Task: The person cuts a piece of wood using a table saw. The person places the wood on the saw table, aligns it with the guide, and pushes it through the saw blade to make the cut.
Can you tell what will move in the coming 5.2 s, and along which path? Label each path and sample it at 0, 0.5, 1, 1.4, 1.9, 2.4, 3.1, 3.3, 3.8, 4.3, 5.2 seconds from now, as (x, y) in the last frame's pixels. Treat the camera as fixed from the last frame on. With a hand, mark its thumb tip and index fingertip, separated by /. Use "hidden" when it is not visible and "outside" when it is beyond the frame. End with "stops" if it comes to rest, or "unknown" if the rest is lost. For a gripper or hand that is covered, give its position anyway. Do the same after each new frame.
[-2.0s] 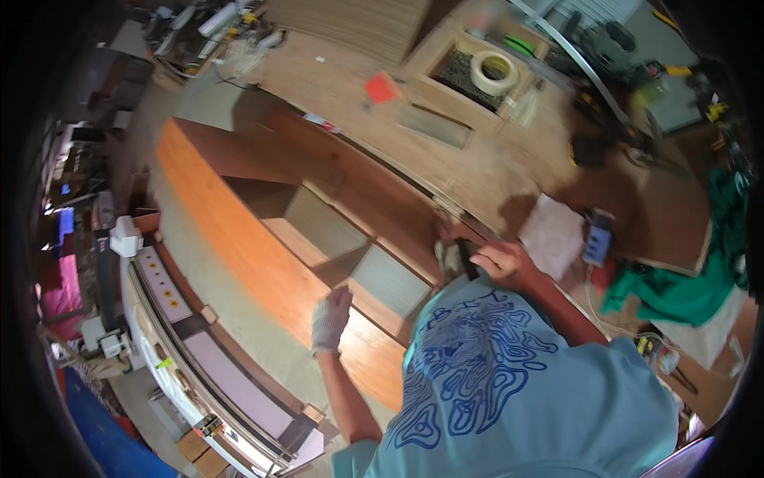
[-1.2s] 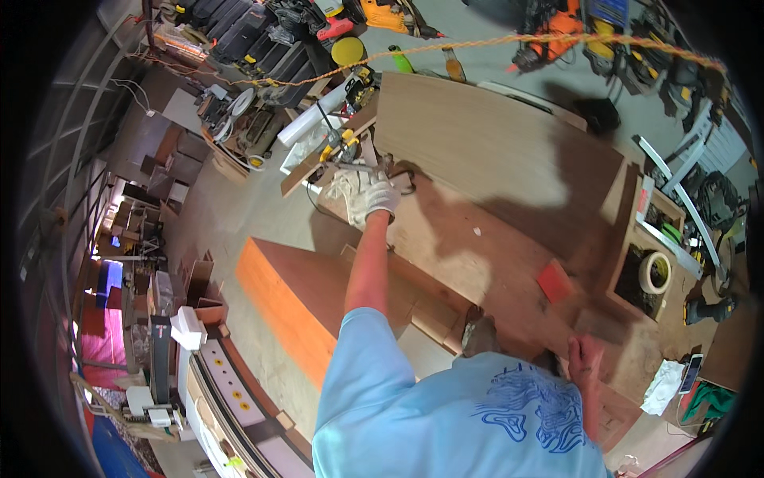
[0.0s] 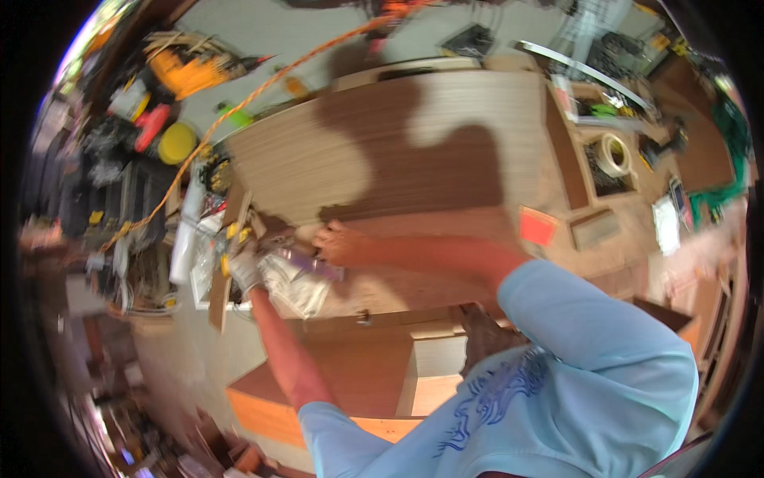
metal try square: (304, 259) (511, 272) (726, 322) (731, 327) hidden hidden hidden hidden hidden hidden hidden
left hand: (254, 239)/(248, 229) (273, 281)/(267, 273) (370, 236)/(371, 228) (649, 274)/(654, 268) (708, 300)/(716, 295) (730, 272)/(732, 270) (742, 241)/(742, 241) (749, 226)/(750, 226) unknown
right hand: (333, 262)/(334, 259) (553, 292)/(542, 270) (687, 331)/(690, 325) (688, 336)/(682, 331) (720, 310)/(715, 309) unknown

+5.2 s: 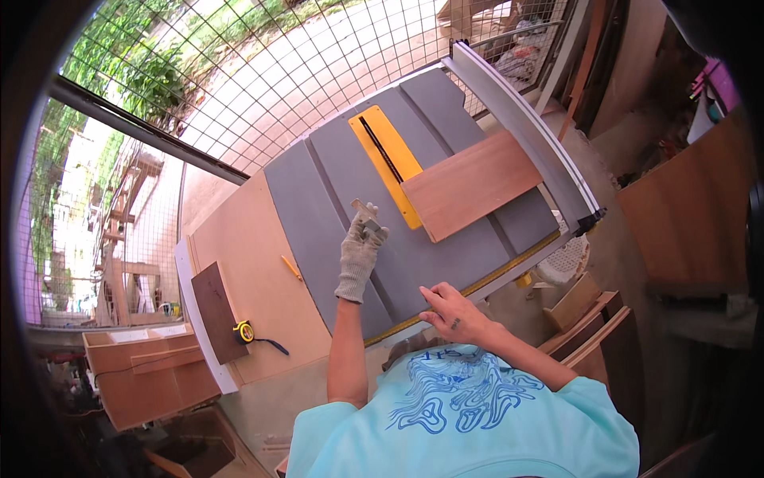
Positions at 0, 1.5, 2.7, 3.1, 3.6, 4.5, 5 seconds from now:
metal try square: (371, 221) (391, 186) (386, 182) (387, 185) (389, 185) (385, 157) (379, 111)
left hand: (383, 230)/(369, 208) (396, 190)/(382, 176) (394, 190)/(377, 173) (393, 192)/(379, 178) (395, 193)/(379, 176) (396, 159)/(375, 136) (375, 112)/(351, 70)
right hand: (423, 317)/(423, 291) (438, 273)/(435, 252) (437, 274)/(440, 256) (438, 275)/(440, 257) (438, 274)/(440, 256) (432, 246)/(427, 221) (401, 166)/(388, 153)

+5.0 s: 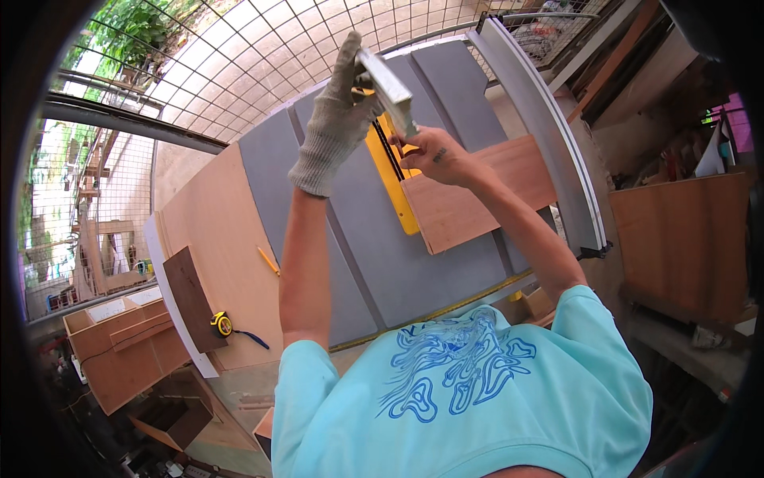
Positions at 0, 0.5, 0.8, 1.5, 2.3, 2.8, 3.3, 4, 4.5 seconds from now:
metal try square: (387, 96) (374, 138) (356, 151) (367, 163) (375, 160) (375, 167) (376, 174) (377, 173) (394, 173)
left hand: (383, 98)/(358, 40) (378, 125)/(373, 82) (339, 112)/(363, 90) (350, 116)/(370, 99) (358, 126)/(376, 102) (390, 160)/(376, 109) (390, 167)/(377, 119) (375, 158)/(373, 121) (408, 172)/(396, 109)
right hand: (403, 162)/(390, 145) (442, 169)/(437, 135) (473, 228)/(476, 202) (457, 230)/(460, 206) (451, 228)/(453, 206) (451, 231)/(455, 207) (451, 232)/(455, 209) (453, 230)/(455, 210) (456, 213)/(454, 191)

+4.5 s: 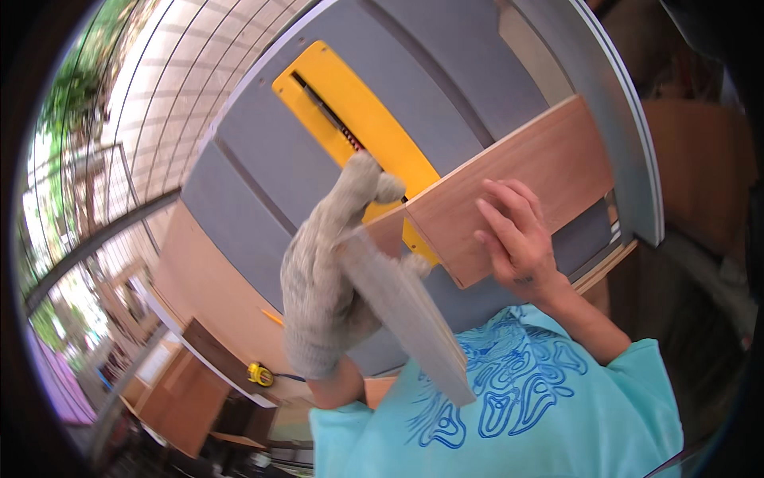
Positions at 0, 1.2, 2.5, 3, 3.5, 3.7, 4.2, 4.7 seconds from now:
metal try square: (394, 299) (484, 219) (380, 232) (386, 225) (394, 223) (419, 212) (420, 217) (424, 203)
left hand: (414, 253)/(360, 160) (426, 228)/(407, 141) (381, 241)/(351, 160) (398, 253)/(346, 173) (355, 222)/(301, 185) (333, 214)/(285, 191) (351, 222)/(328, 193) (359, 213)/(342, 187)
right hand: (486, 233)/(480, 206) (427, 215)/(398, 174) (417, 312)/(419, 254) (419, 296)/(424, 247) (424, 291)/(423, 243) (443, 277)/(432, 234) (443, 271)/(431, 234) (448, 248)/(438, 222)

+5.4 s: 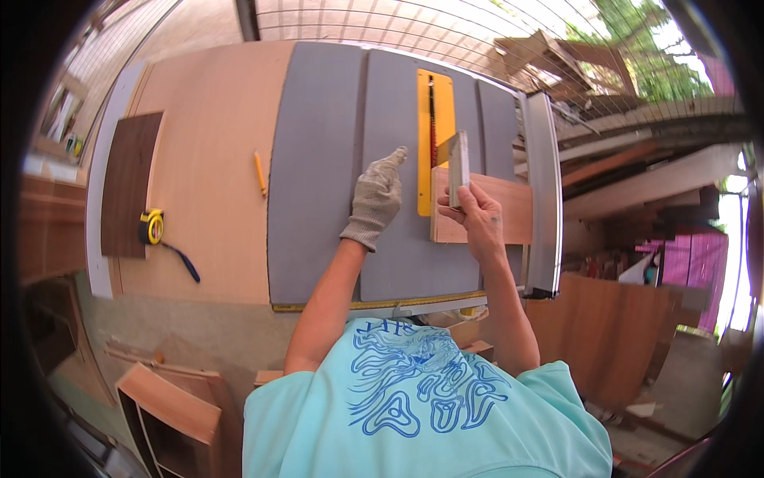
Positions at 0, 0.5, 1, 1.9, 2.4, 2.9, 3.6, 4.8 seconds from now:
metal try square: (456, 165) (446, 177) (449, 176) (446, 166) (442, 167) (432, 176) (432, 169) (444, 159)
left hand: (395, 174)/(406, 152) (424, 153)/(445, 132) (426, 161)/(450, 140) (442, 160)/(431, 143) (449, 165)/(429, 145) (447, 182)/(430, 151) (449, 177)/(426, 146) (459, 171)/(454, 142)
right hand: (465, 187)/(452, 183) (451, 201)/(443, 190) (453, 205)/(454, 195) (435, 212)/(449, 193) (437, 215)/(447, 197) (439, 215)/(444, 205) (443, 207)/(446, 199) (461, 207)/(468, 189)

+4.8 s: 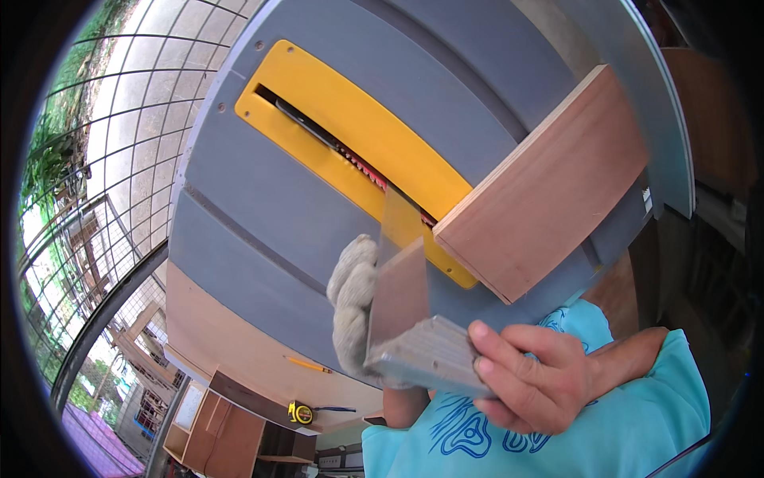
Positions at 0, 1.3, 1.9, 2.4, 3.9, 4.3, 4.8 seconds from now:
metal try square: (412, 335) (286, 325) (282, 337) stops
left hand: (449, 352)/(399, 275) (268, 338)/(237, 312) (495, 290)/(436, 277) (497, 287)/(463, 268) (521, 284)/(490, 266) (530, 287)/(501, 268) (524, 287)/(490, 268)
right hand: (485, 390)/(485, 354) (598, 280)/(587, 279) (568, 193)/(561, 183) (560, 183)/(555, 175) (584, 244)/(579, 240) (577, 269)/(573, 265) (588, 288)/(584, 282)

